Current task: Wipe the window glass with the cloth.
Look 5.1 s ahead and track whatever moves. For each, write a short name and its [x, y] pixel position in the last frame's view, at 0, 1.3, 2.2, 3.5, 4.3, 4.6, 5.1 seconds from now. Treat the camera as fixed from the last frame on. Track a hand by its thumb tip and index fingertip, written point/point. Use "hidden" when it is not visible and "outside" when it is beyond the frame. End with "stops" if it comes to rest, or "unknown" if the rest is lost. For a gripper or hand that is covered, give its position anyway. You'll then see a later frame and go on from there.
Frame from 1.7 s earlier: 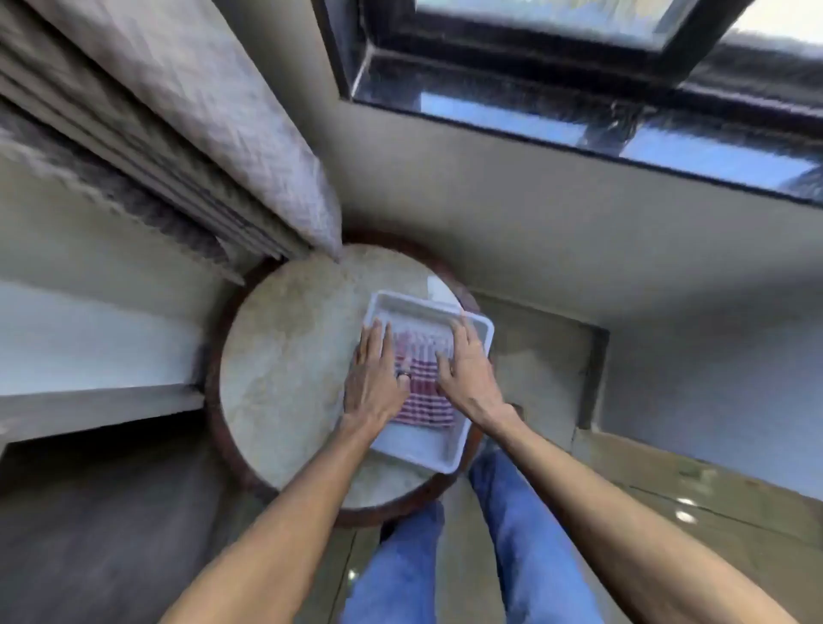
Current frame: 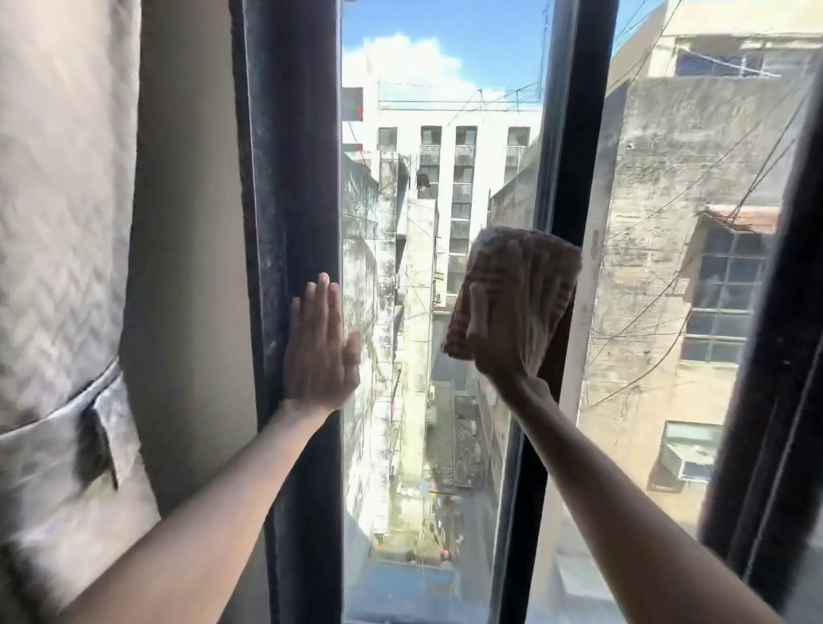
red and white checked cloth: [514, 299] [441, 349] [388, 268] [509, 373] [700, 301] [702, 309] [681, 251]
left hand: [353, 326]/[328, 287] [348, 333]/[329, 290] [343, 335]/[319, 293] [360, 342]/[334, 299] [565, 297]/[560, 246] stops
right hand: [480, 300]/[501, 286] [403, 348]/[399, 308] [350, 264]/[352, 219] [498, 381]/[468, 355] [623, 299]/[634, 256] [626, 294]/[659, 252] [619, 232]/[637, 188]

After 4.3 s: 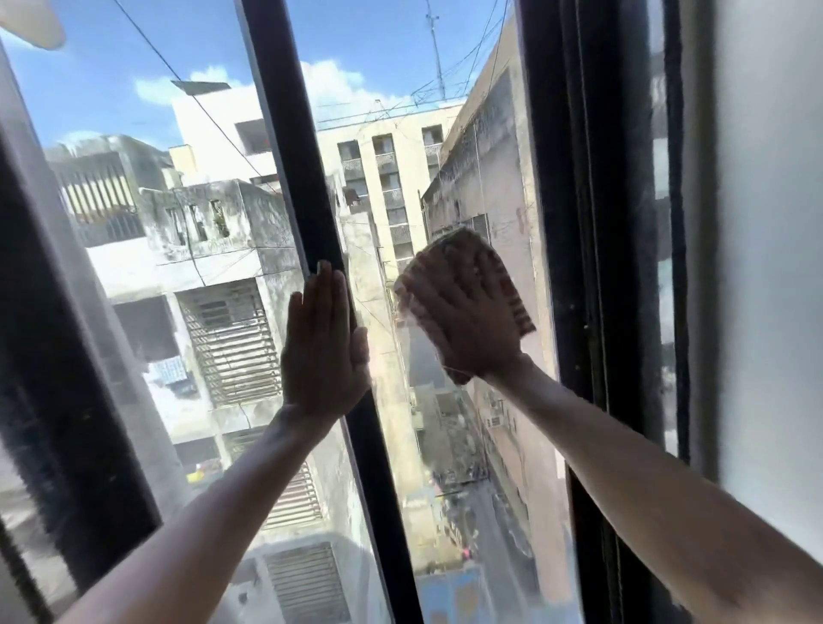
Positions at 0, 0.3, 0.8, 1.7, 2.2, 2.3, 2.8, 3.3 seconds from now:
red and white checked cloth: [463, 301] [458, 311] [427, 256] [496, 391] [451, 328] [473, 298] [499, 291] [440, 480]
left hand: [351, 325]/[327, 275] [352, 330]/[326, 280] [351, 331]/[328, 280] [351, 329]/[329, 276] [350, 332]/[330, 278] [352, 331]/[331, 278] [350, 333]/[329, 282] [359, 441]/[337, 388]
right hand: [419, 309]/[409, 266] [414, 305]/[425, 258] [387, 246]/[385, 198] [456, 395]/[440, 363] [410, 333]/[394, 298] [442, 281]/[447, 240] [464, 269]/[472, 230] [442, 447]/[421, 437]

